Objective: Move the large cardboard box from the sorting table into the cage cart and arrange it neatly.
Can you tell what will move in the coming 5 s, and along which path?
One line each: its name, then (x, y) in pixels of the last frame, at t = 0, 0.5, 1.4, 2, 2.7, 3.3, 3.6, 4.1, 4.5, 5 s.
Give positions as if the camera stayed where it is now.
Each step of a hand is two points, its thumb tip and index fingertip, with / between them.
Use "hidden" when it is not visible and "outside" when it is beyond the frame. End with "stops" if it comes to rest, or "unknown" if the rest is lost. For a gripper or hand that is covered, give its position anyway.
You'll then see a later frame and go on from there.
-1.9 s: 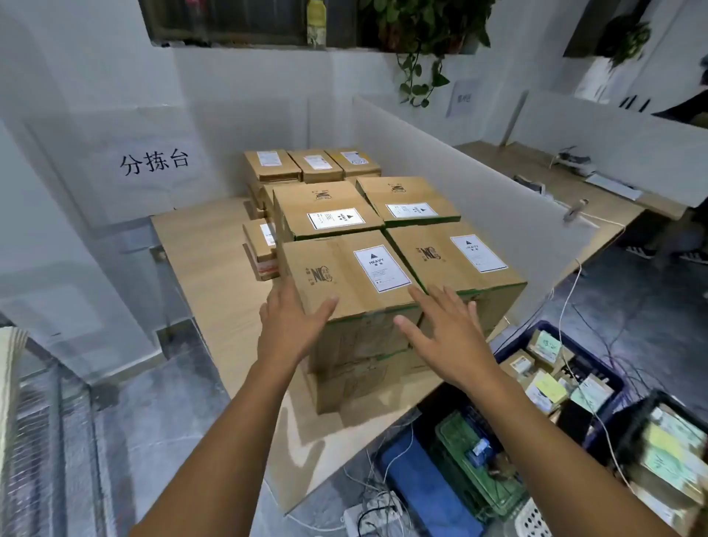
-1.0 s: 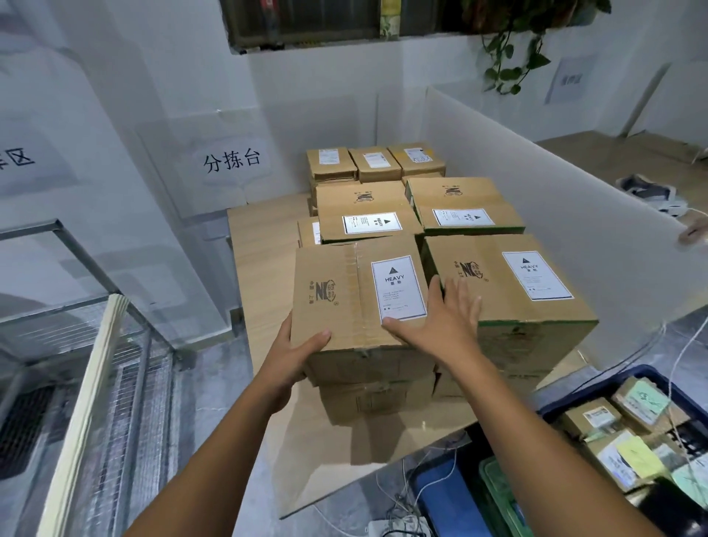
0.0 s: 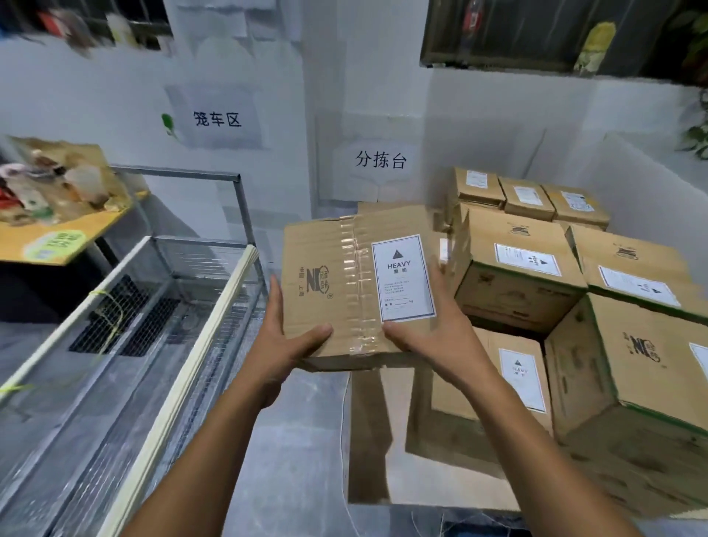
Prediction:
large cardboard box with HEAVY label: (358, 286) (80, 315) outside (55, 423) (61, 474) (49, 499) (47, 503) (48, 502) (15, 483) (15, 483)
left hand: (330, 328)/(281, 275) (107, 357)/(39, 328) outside (66, 441)/(18, 481) (68, 492)/(30, 530) (54, 517)/outside (51, 520)/outside (59, 502)/(23, 529) (57, 443)/(30, 464) (30, 379)/outside
right hand: (383, 323)/(416, 258) (147, 340)/(156, 267) (27, 362)/(47, 309) (81, 410)/(74, 391) (93, 462)/(81, 440) (83, 483)/(74, 455) (76, 489)/(66, 461) (73, 483)/(64, 461) (55, 427)/(62, 416) (35, 348)/(46, 339)

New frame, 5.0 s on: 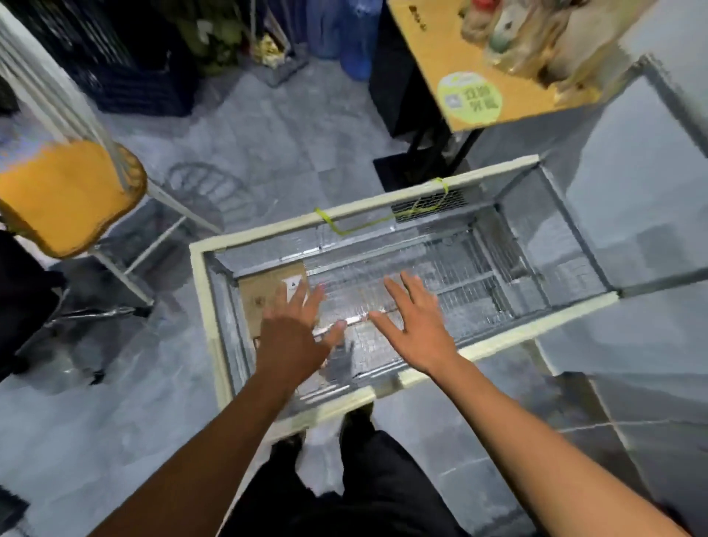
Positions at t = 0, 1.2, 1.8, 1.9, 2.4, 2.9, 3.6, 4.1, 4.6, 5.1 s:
large cardboard box with HEAVY label: hidden hidden hidden hidden outside hidden outside outside (439, 284) (377, 277)
left hand: (342, 323)/(319, 289) outside unknown

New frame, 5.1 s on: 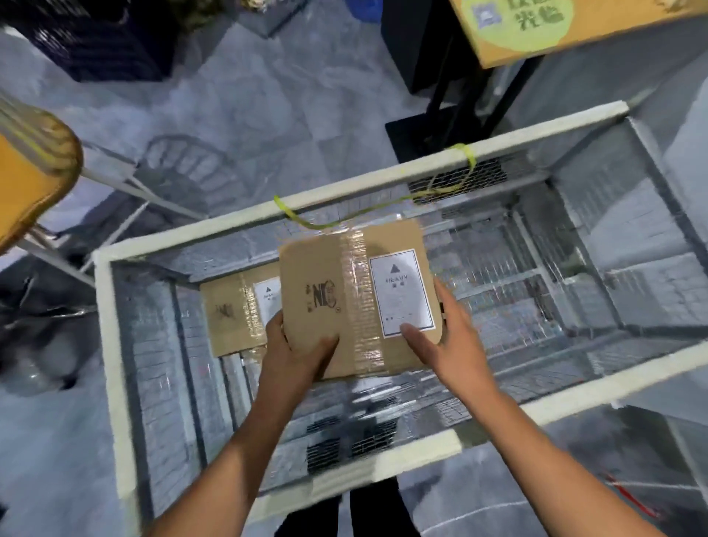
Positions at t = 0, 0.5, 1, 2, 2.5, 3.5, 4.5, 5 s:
large cardboard box with HEAVY label: (360, 298) (357, 298) (336, 286) (328, 283) (336, 286) stops
left hand: (338, 336)/(290, 308) (342, 315)/(310, 308) (324, 302)/(288, 298) (319, 300)/(298, 289) (366, 355)/(344, 309) unknown
right hand: (401, 323)/(433, 275) (381, 307)/(397, 277) (358, 294)/(370, 271) (354, 297)/(370, 271) (402, 359)/(428, 317) unknown

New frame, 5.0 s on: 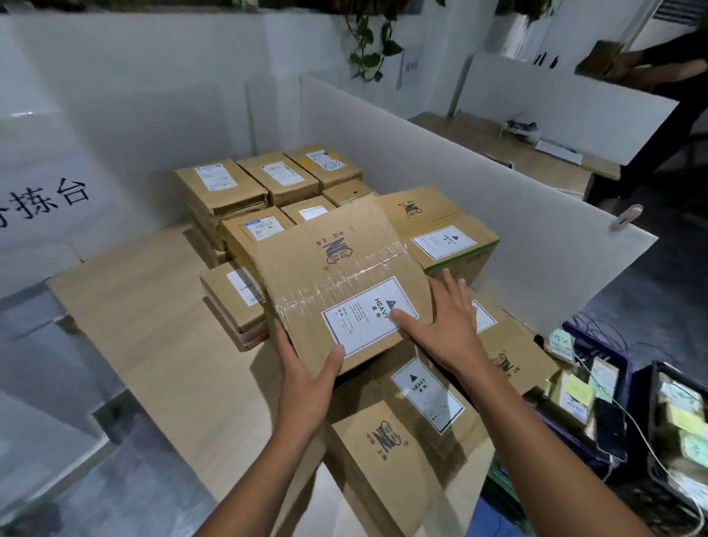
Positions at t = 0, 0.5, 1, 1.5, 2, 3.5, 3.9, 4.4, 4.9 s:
large cardboard box with HEAVY label: (343, 282) (261, 386) outside hidden hidden outside outside outside outside
left hand: (342, 345)/(280, 313) (254, 452)/(161, 418) outside unknown
right hand: (391, 308)/(425, 274) (330, 396)/(353, 349) (24, 533)/(78, 396) outside outside outside outside outside outside

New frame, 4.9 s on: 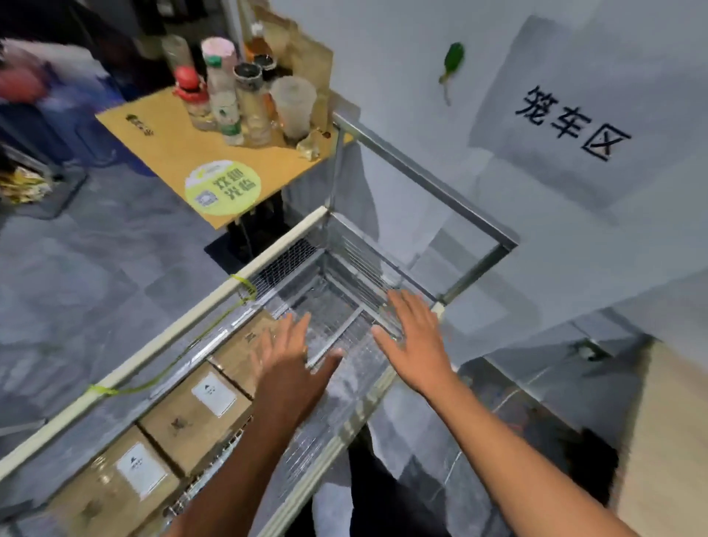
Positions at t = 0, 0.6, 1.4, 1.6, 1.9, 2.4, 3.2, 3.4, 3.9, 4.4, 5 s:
large cardboard box with HEAVY label: outside outside outside outside outside outside outside outside (445, 237) (347, 241) (334, 290)
left hand: (341, 346)/(305, 311) outside/(611, 439) unknown
right hand: (374, 324)/(390, 287) outside unknown

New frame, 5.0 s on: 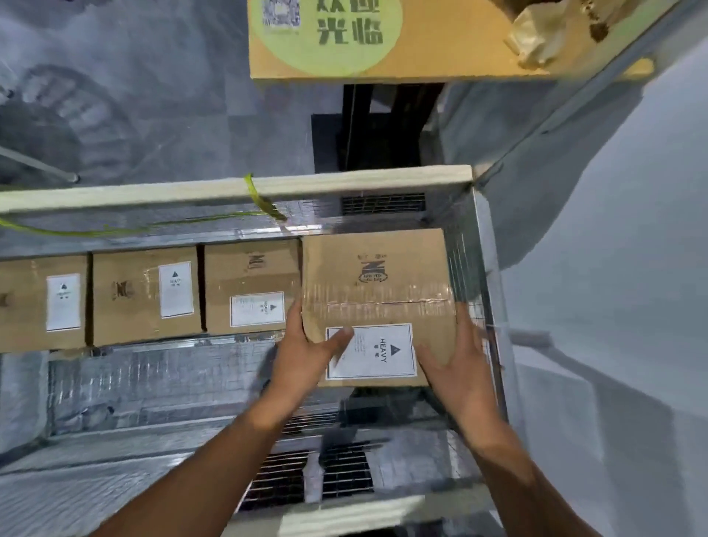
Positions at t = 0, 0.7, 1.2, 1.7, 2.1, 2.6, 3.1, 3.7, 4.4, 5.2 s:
large cardboard box with HEAVY label: (378, 307) (363, 280) (359, 277) (359, 277) (359, 277) (359, 277) (359, 277) (359, 277) hidden hidden
left hand: (353, 327)/(312, 290) (343, 298)/(316, 299) (306, 287)/(285, 267) (307, 298)/(285, 273) (260, 334)/(237, 302) (244, 332)/(244, 298) (221, 332)/(208, 286) unknown
right hand: (416, 338)/(458, 297) (385, 301)/(413, 281) (358, 300)/(374, 290) (353, 309)/(369, 275) (315, 345)/(335, 305) (279, 327)/(293, 293) (245, 348)/(292, 305) unknown

